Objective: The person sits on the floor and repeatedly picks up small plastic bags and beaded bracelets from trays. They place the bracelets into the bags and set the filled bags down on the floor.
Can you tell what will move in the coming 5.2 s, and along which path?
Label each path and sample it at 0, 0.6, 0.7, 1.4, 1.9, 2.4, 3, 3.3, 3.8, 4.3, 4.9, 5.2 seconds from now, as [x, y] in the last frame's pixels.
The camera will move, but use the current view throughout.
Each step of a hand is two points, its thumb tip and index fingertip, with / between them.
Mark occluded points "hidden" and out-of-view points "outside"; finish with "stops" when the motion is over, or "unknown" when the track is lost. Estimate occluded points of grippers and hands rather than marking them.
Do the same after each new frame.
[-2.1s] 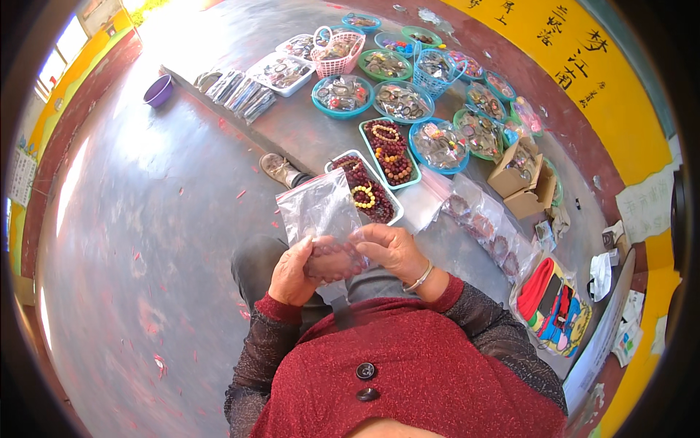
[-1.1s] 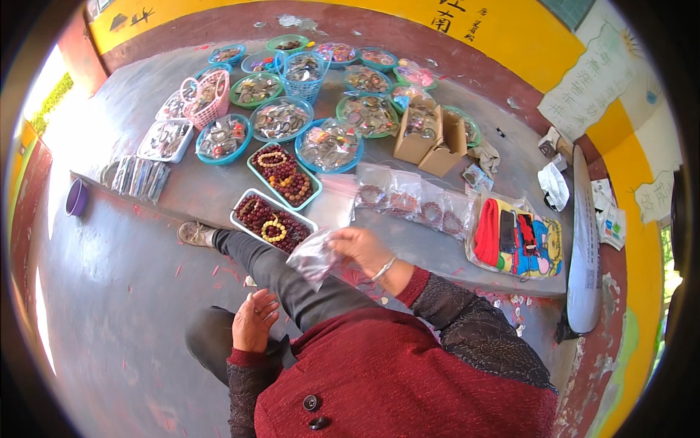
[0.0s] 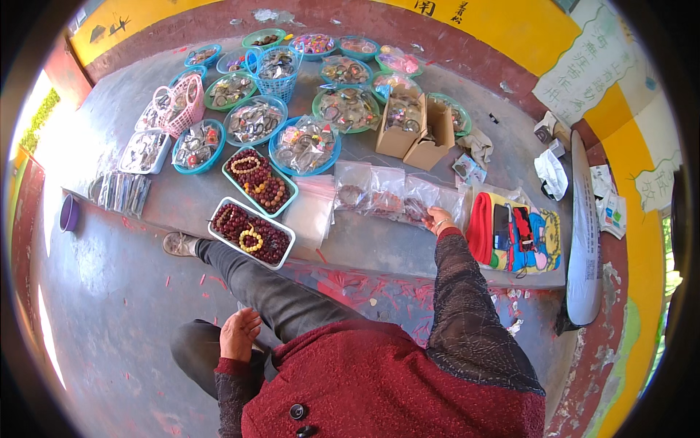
clear bag with dark red bead bracelet: [420, 201] [417, 201] [372, 205] stops
clear zip plastic bag: hidden hidden hidden hidden hidden [324, 207] [325, 212] [321, 216] [235, 280] [230, 304] [236, 320] [232, 316]
left hand: [237, 312]/[249, 312] [218, 312]/[229, 314] [198, 312]/[210, 315] [196, 292]/[202, 290] [208, 287]/[214, 286] [212, 288]/[218, 287] [213, 288]/[217, 288] [215, 288]/[219, 288] [203, 286]/[228, 287] [207, 300]/[214, 298] [218, 319]/[222, 316] [207, 308]/[203, 304]
right hand: [427, 208]/[428, 207] [421, 200]/[422, 201] [402, 195]/[404, 198] [314, 217]/[315, 215] [330, 227]/[336, 230] [332, 225]/[335, 226] [341, 218]/[340, 219] [334, 216]/[335, 219] [238, 270]/[229, 275] [243, 288]/[234, 273] [238, 300]/[237, 301] [236, 296]/[237, 296]

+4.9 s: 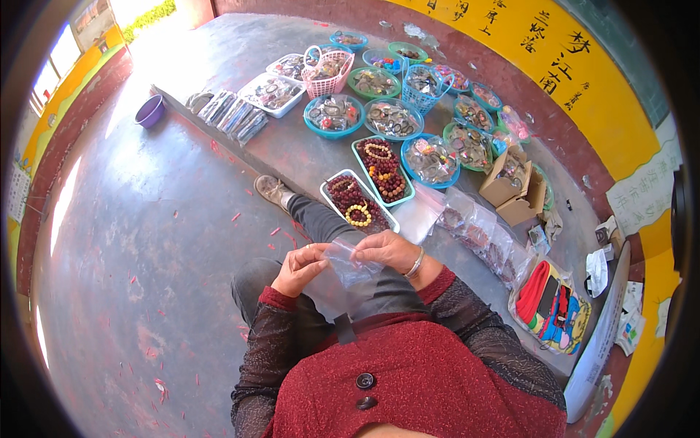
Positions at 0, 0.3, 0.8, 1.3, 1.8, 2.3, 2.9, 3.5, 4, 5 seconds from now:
clear zip plastic bag: [343, 274] [340, 268] [332, 275] [334, 263] [338, 268] [336, 273] [342, 282] [341, 273] [337, 275] [333, 274]
left hand: [325, 265]/[330, 265] [318, 251]/[316, 245] [330, 261]/[329, 265] [331, 262]/[334, 262] [333, 262]/[340, 261] [334, 263]/[339, 264] [341, 268]/[342, 270] [335, 262]/[339, 265] [340, 267]/[344, 269] [332, 267]/[323, 254]
right hand: [358, 255]/[351, 257] [357, 252]/[354, 253] [337, 265]/[337, 260] [342, 263]/[343, 261] [348, 258]/[347, 260] [347, 257]/[347, 255] [347, 264]/[347, 265] stops

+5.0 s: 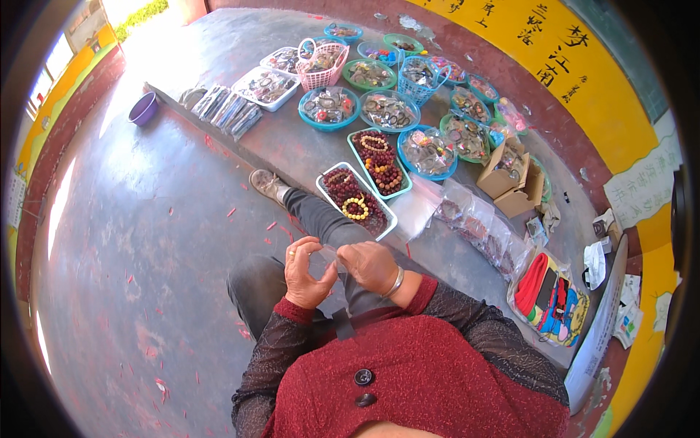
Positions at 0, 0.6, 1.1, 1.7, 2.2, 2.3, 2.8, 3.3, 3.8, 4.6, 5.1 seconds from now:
clear zip plastic bag: [331, 269] [334, 279] [334, 290] [328, 286] [332, 291] [334, 291] [340, 296] [338, 286] [333, 278] [322, 259] [322, 257]
left hand: [330, 262]/[321, 249] [328, 271]/[332, 262] [319, 289]/[324, 284] [314, 273]/[314, 267] [320, 280]/[325, 270] [324, 280]/[330, 270] [331, 282]/[335, 271] [330, 274]/[331, 264] [322, 274]/[326, 262] [298, 260]/[303, 249] [299, 258]/[304, 247]
right hand: [344, 260]/[345, 255] [343, 273]/[342, 270] [347, 267]/[341, 257] [344, 293]/[340, 289] [346, 293]/[343, 287] [343, 293]/[337, 285] [351, 307]/[344, 308] [349, 291]/[343, 289] [343, 288]/[346, 282] [364, 212]/[370, 209] [361, 207]/[365, 204]

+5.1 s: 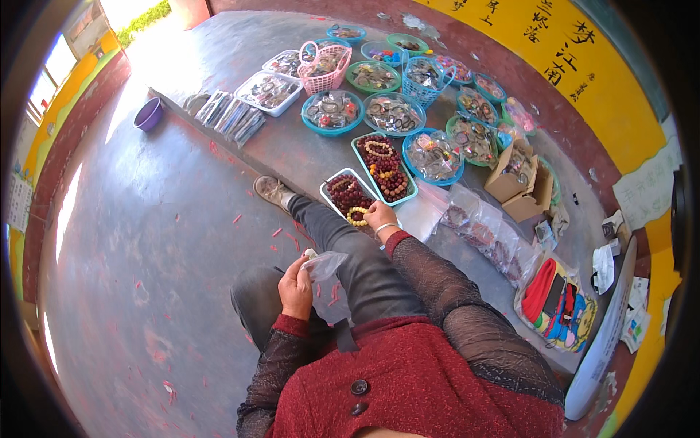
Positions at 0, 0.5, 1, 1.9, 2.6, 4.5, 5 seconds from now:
clear zip plastic bag: [325, 267] [328, 284] [328, 288] [325, 305] [328, 286] [333, 269] [321, 263]
yellow bead bracelet: [358, 216] [359, 224] [294, 283] hidden [318, 311] [336, 297] [330, 286]
left hand: [301, 268]/[307, 257] [307, 269]/[309, 260] [311, 267]/[314, 260] [317, 270]/[328, 267] [298, 269]/[323, 271] [312, 275]/[338, 259] [295, 270]/[311, 247]
right hand: [366, 214]/[370, 211] [377, 217]/[372, 209] [337, 259]/[327, 252] [332, 280]/[323, 275] [363, 288]/[341, 261] [357, 254]/[344, 257] [361, 260]/[359, 261]

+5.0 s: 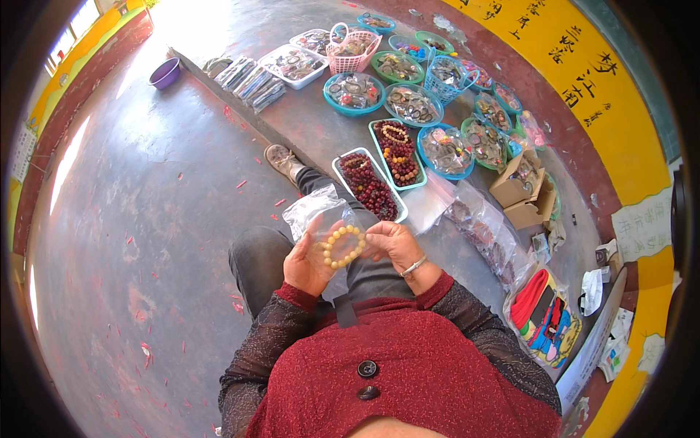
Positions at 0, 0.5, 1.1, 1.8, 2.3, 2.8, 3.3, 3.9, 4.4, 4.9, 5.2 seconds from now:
clear zip plastic bag: [329, 230] [333, 231] [356, 245] [350, 238] [458, 230] [526, 240] [508, 269] stops
yellow bead bracelet: [343, 246] [346, 250] [365, 271] [358, 257] [461, 245] [527, 245] [504, 275] [499, 276] [505, 279] stops
left hand: [303, 231]/[322, 213] [307, 235]/[325, 215] [336, 247]/[362, 236] [322, 242]/[342, 229] [331, 244]/[348, 243] [327, 245]/[339, 247] [328, 246]/[336, 250] [335, 251]/[342, 254] [299, 228]/[307, 234] [300, 225]/[305, 232] [309, 228]/[314, 236]
right hand: [370, 233]/[366, 234] [368, 229]/[363, 229] [376, 200]/[365, 208] [370, 242]/[361, 239] [476, 240]/[471, 235] [535, 248]/[534, 245] [511, 273]/[509, 274] [501, 276]/[499, 277] [457, 234]/[456, 234] [483, 284]/[481, 286] [490, 288]/[490, 286]

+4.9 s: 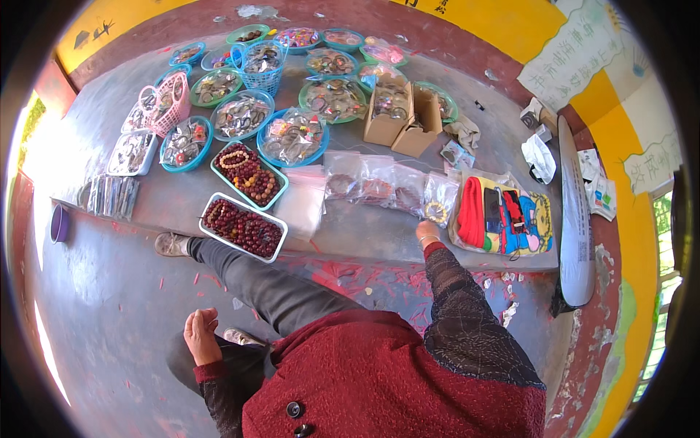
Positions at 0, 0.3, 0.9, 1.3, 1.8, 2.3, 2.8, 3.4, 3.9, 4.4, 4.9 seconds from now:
left hand: [196, 312]/[204, 314] [205, 308]/[214, 310] [213, 308]/[222, 311] [217, 308]/[225, 311] [216, 311]/[225, 314] [219, 309]/[229, 312] [221, 309]/[230, 312] [202, 295]/[215, 303] [201, 292]/[207, 289] [214, 287]/[220, 287] [216, 287]/[222, 287]
right hand: [417, 227]/[417, 229] [427, 226]/[427, 223] [440, 210]/[444, 202] [433, 201]/[435, 195] [392, 211]/[391, 211] [404, 210]/[404, 211] [394, 190]/[395, 187] [315, 209]/[323, 211] [312, 193]/[313, 190] [309, 235]/[309, 227] [312, 224]/[312, 222]

